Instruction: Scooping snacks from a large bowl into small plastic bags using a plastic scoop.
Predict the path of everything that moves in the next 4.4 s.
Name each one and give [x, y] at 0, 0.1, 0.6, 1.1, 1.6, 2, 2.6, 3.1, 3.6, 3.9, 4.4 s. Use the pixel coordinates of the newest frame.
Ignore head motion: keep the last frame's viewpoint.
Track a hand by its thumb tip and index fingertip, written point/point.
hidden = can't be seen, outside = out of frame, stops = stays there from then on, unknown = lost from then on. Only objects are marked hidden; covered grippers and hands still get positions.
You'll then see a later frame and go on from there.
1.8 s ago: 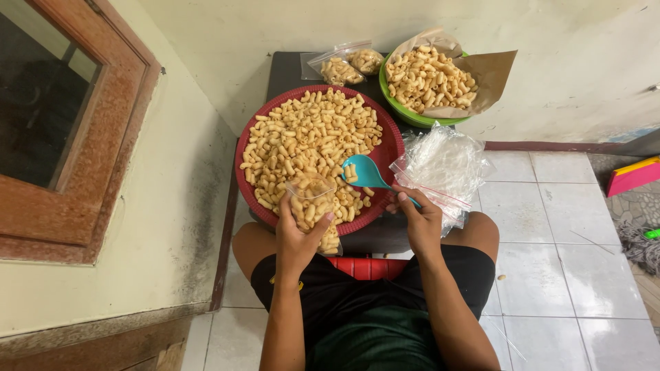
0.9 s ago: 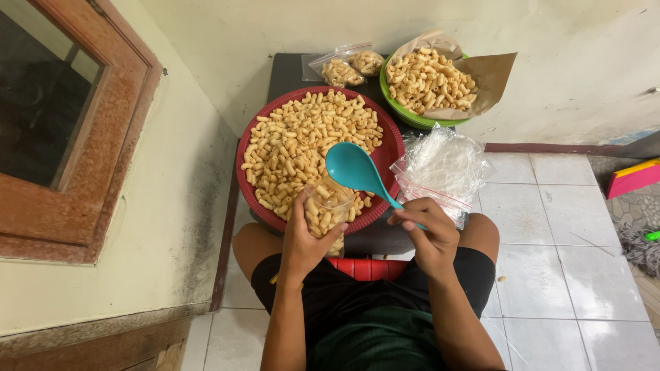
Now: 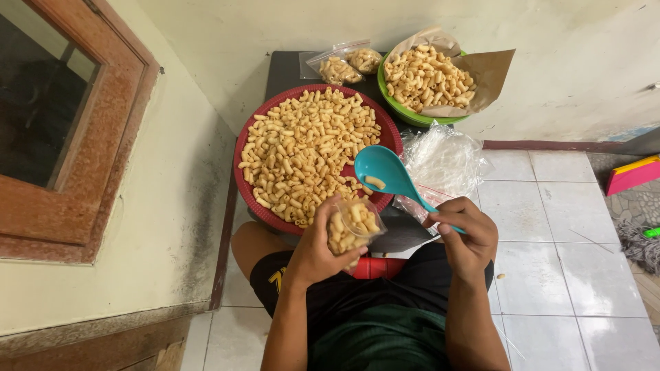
teal plastic scoop: [391, 176] [381, 183] [385, 182] [374, 206] [375, 192] [376, 178] [374, 182] [385, 171] [370, 188] [365, 179] [362, 180]
small clear zip bag of snacks: [352, 229] [346, 224] [348, 231] [363, 246] [338, 241] [267, 270] [275, 265] [305, 222] [299, 217] [299, 215] [305, 219]
left hand: [367, 255]/[339, 194] [366, 248]/[334, 191] [370, 255]/[338, 198] [371, 270]/[353, 199] [349, 264]/[311, 192] [301, 290]/[263, 202] [291, 291]/[280, 206] [327, 228]/[301, 195] [318, 220]/[288, 189] [319, 220]/[287, 189] [325, 221]/[296, 189]
right hand: [440, 225]/[429, 218] [430, 239]/[420, 231] [447, 234]/[434, 227] [441, 238]/[429, 235] [439, 222]/[426, 219] [442, 209]/[430, 204] [437, 210]/[426, 206] [405, 198]/[400, 192] [388, 206]/[382, 205] [390, 197]/[384, 193] [393, 194]/[385, 188]

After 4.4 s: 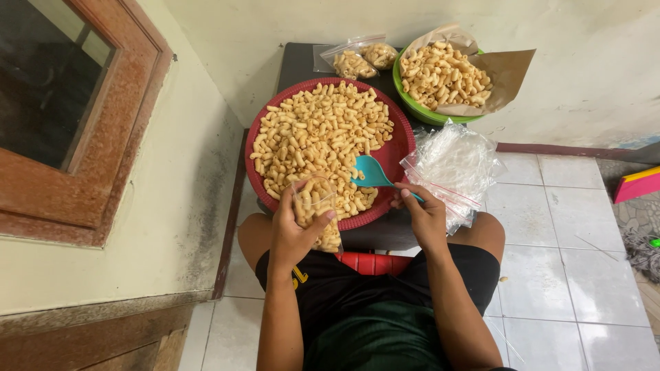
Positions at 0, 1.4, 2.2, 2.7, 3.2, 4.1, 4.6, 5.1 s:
teal plastic scoop: [373, 175] [367, 185] [381, 177] [386, 162] stops
small clear zip bag of snacks: [317, 211] [337, 212] [342, 217] [335, 216] [361, 224] [359, 204] stops
left hand: [337, 214]/[308, 181] [361, 229]/[327, 181] [362, 237]/[333, 184] [355, 219]/[322, 181] [369, 222]/[350, 189] [367, 216]/[357, 184] [363, 217]/[360, 187] [360, 220]/[356, 187]
right hand: [404, 191]/[397, 184] [419, 240]/[408, 230] [452, 209]/[440, 196] [400, 195]/[404, 179] [382, 226]/[394, 181] [364, 222]/[361, 188] [365, 225]/[363, 189] [362, 222]/[376, 195]

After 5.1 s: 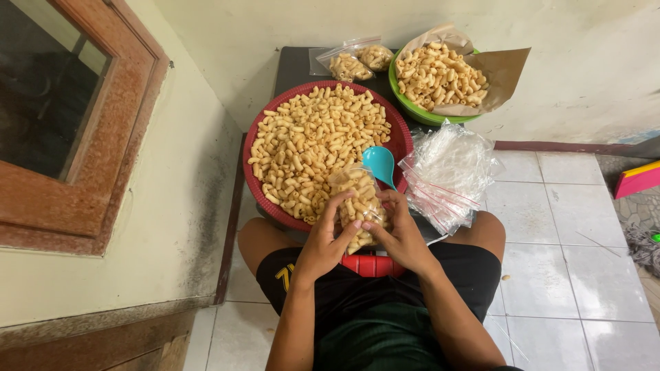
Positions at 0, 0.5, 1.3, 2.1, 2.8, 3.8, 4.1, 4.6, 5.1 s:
small clear zip bag of snacks: [358, 206] [358, 208] [362, 212] [363, 217] [364, 215] [363, 220] stops
left hand: [360, 222]/[355, 189] [361, 226]/[360, 194] [363, 230]/[361, 209] [365, 232]/[363, 206] [365, 233]/[362, 204] [367, 234]/[362, 200] [366, 238]/[365, 205] stops
right hand: [362, 224]/[375, 197] [364, 225]/[361, 200] [369, 227]/[369, 197] [368, 233]/[362, 199] [367, 232]/[363, 196] [366, 242]/[362, 194] [365, 245]/[363, 194] [364, 244]/[359, 200] [364, 240]/[358, 200]

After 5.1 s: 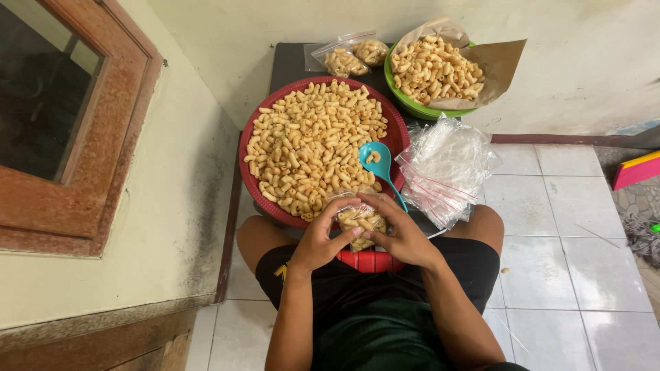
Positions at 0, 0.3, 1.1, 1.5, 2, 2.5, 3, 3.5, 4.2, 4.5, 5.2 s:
small clear zip bag of snacks: [359, 220] [358, 219] [359, 220] [370, 220] [370, 221] [377, 225] [382, 243] [387, 247] [396, 245] [405, 237] [411, 231]
left hand: [360, 231]/[361, 202] [362, 230]/[362, 199] [345, 212]/[331, 176] [350, 209]/[360, 202] [342, 210]/[348, 210] [369, 232]/[355, 208] [382, 232]/[379, 230] [383, 234]/[383, 237] [388, 237]/[387, 237] [389, 237]/[387, 237] [392, 237]/[377, 240]
right hand: [361, 235]/[355, 195] [361, 236]/[356, 193] [381, 210]/[380, 192] [398, 203]/[398, 199] [404, 204]/[401, 201] [394, 213]/[392, 213] [384, 227]/[383, 230] [390, 233]/[390, 237] [406, 225]/[405, 227] [424, 215]/[422, 218] [434, 203]/[431, 202]

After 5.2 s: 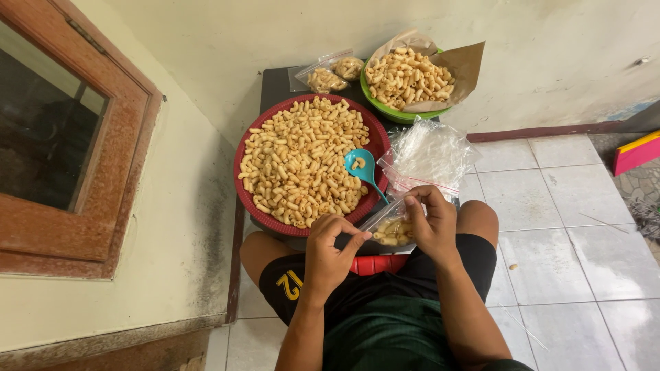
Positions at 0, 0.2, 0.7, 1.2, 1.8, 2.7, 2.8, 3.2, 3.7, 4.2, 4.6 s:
small clear zip bag of snacks: [390, 225] [389, 227] [374, 231] [368, 234] [367, 230] [345, 226] [347, 225] [359, 137] [330, 70] [327, 63] [327, 63]
left hand: [371, 231]/[358, 235] [369, 231]/[356, 233] [371, 223]/[377, 219] [358, 219]/[358, 210] [360, 216]/[362, 214] [309, 206]/[320, 200] [308, 207]/[319, 199] [281, 206]/[274, 189] [274, 207]/[274, 192] [275, 196]/[297, 213] [280, 167]/[297, 173]
right hand: [410, 197]/[407, 197] [410, 194]/[407, 192] [396, 195]/[390, 191] [386, 200]/[382, 205] [373, 210]/[377, 211] [347, 242]/[346, 210] [343, 249]/[342, 212] [352, 151]/[376, 129] [332, 63]/[360, 51] [412, 113]/[420, 101] [416, 177]/[421, 157]

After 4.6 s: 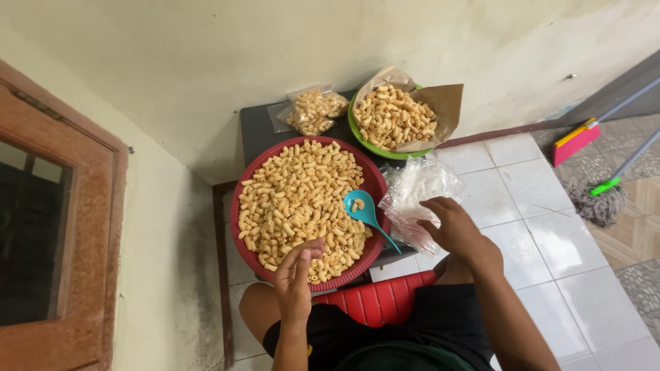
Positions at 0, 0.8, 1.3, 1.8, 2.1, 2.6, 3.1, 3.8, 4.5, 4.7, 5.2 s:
small empty clear zip bag: hidden hidden [445, 201] [400, 242] [369, 226] [370, 227] [358, 234] [335, 286] [335, 279] [327, 285] [327, 294]
left hand: [306, 251]/[322, 252] [344, 280]/[355, 272] [334, 253]/[341, 248] [364, 247]/[354, 220] [342, 243]/[341, 238] [330, 247]/[329, 242] [318, 260]/[315, 251] [382, 285]/[353, 233] [357, 278]/[326, 256] [348, 281]/[314, 259] [348, 288]/[313, 265]
right hand: [419, 223]/[420, 202] [435, 211]/[429, 207] [471, 187]/[464, 186] [419, 237]/[415, 237] [402, 216]/[400, 210] [407, 219]/[405, 216] [395, 221]/[389, 216] [365, 255]/[352, 252] [389, 240]/[390, 236] [403, 253]/[407, 247] [394, 255]/[395, 239]

